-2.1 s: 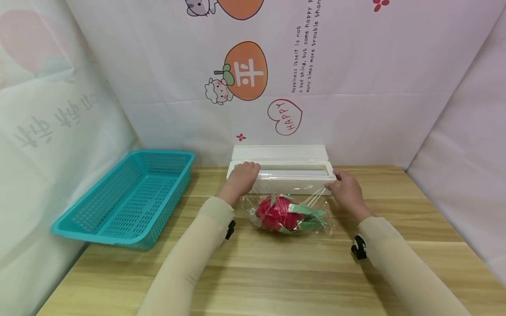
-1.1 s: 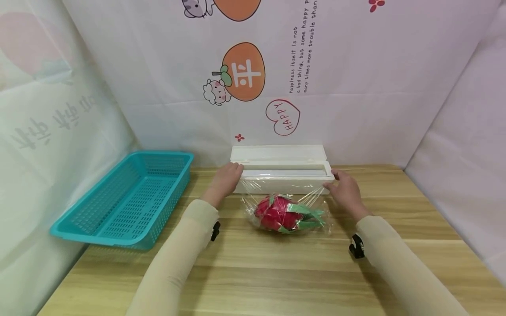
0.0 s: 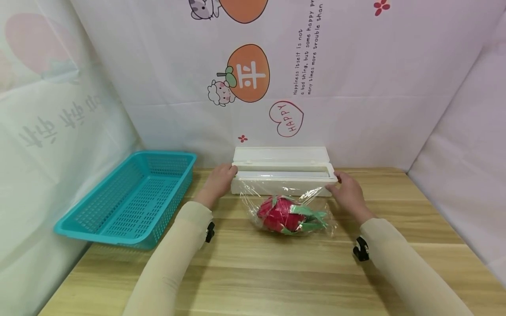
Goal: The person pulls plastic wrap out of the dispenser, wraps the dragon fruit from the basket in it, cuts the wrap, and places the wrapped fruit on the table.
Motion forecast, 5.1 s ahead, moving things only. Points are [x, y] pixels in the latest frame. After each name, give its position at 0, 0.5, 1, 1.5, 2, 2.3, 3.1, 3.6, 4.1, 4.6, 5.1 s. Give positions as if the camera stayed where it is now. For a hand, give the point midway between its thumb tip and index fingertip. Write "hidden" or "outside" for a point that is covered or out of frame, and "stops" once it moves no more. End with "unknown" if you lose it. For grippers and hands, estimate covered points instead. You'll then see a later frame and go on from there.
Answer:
left hand: [236, 175] [241, 176] [247, 181] [250, 181] [248, 178] [248, 179] [246, 184] [247, 184] [246, 185] [245, 188] [244, 193]
right hand: [336, 179] [336, 179] [335, 179] [333, 183] [330, 187] [328, 188] [331, 190] [331, 190] [334, 189] [336, 192] [337, 197]

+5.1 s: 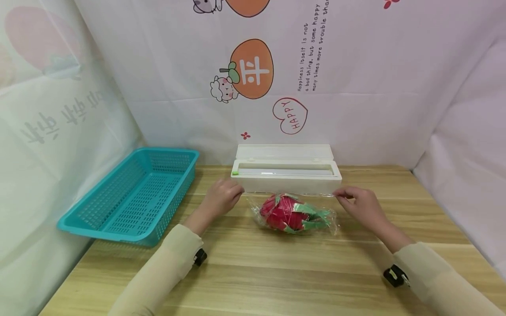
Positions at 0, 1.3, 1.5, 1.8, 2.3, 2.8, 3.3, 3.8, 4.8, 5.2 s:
left hand: [247, 192] [247, 207] [247, 209] [247, 209] [255, 204] [269, 205] [275, 211] [274, 209] [270, 205] [271, 204]
right hand: [341, 196] [337, 217] [337, 217] [338, 217] [334, 208] [316, 208] [307, 214] stops

